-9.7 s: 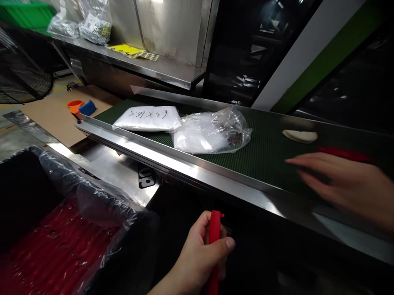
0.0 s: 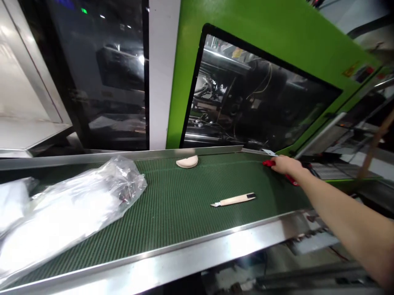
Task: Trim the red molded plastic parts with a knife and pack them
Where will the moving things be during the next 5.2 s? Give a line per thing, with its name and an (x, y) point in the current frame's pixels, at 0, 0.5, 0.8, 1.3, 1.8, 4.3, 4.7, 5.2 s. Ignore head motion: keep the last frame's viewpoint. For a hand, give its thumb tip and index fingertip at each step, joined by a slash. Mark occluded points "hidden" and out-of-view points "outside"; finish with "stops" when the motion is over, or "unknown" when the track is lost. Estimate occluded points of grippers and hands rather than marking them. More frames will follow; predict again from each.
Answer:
red molded plastic part: (269, 163) (207, 169) (188, 184) (194, 185) stops
red molded plastic part: (291, 179) (266, 182) (247, 184) (210, 189) stops
craft knife with pale handle: (234, 200) (234, 200) (234, 200) (233, 201) outside outside outside outside
right hand: (268, 166)/(272, 163) (216, 172)/(217, 169) (198, 187)/(196, 184) (230, 208)/(225, 204) outside unknown

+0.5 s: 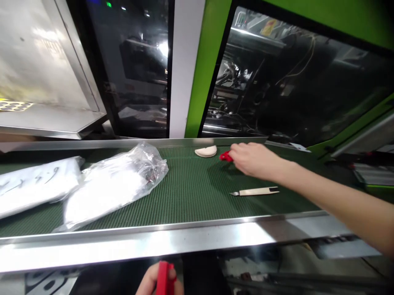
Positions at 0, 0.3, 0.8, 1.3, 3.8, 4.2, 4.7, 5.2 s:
red molded plastic part: (226, 157) (206, 170) (212, 172) stops
red molded plastic part: (292, 176) (269, 176) (228, 177) stops
craft knife with pale handle: (255, 192) (255, 192) (251, 192) outside outside outside outside outside
right hand: (236, 161)/(237, 158) (216, 174)/(214, 171) (249, 196)/(243, 193) outside outside outside outside outside

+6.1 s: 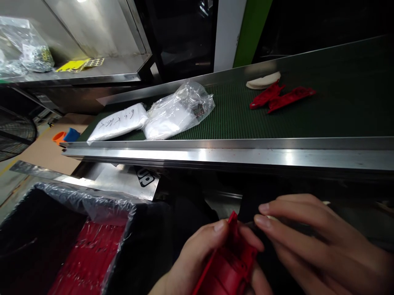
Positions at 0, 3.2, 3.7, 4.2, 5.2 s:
red molded plastic part: (227, 262) hidden hidden (227, 123) (227, 123)
red molded plastic part: (291, 99) hidden hidden (214, 226) (220, 249)
craft knife with pale handle: (274, 228) hidden hidden hidden (247, 214)

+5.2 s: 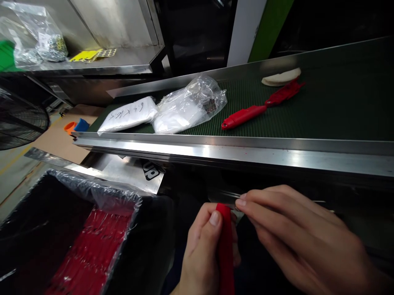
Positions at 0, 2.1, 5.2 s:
red molded plastic part: (225, 246) (213, 225) (207, 256)
craft knife with pale handle: (262, 213) (275, 216) hidden
left hand: (215, 207)/(232, 228) (227, 198)/(220, 192) (208, 213)/(238, 223)
right hand: (265, 219)/(239, 208) (280, 233)/(251, 217) unknown

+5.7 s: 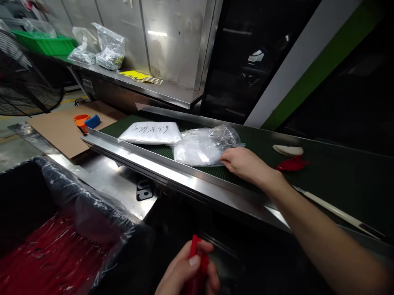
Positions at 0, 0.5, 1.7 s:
red molded plastic part: (197, 266) (187, 254) (218, 258)
small clear plastic bag: (220, 160) (224, 163) (229, 265)
left hand: (197, 252)/(212, 250) (196, 241)/(200, 233) (216, 264)/(214, 233)
right hand: (221, 162)/(224, 165) (221, 161)/(222, 166) (226, 263)/(221, 251)

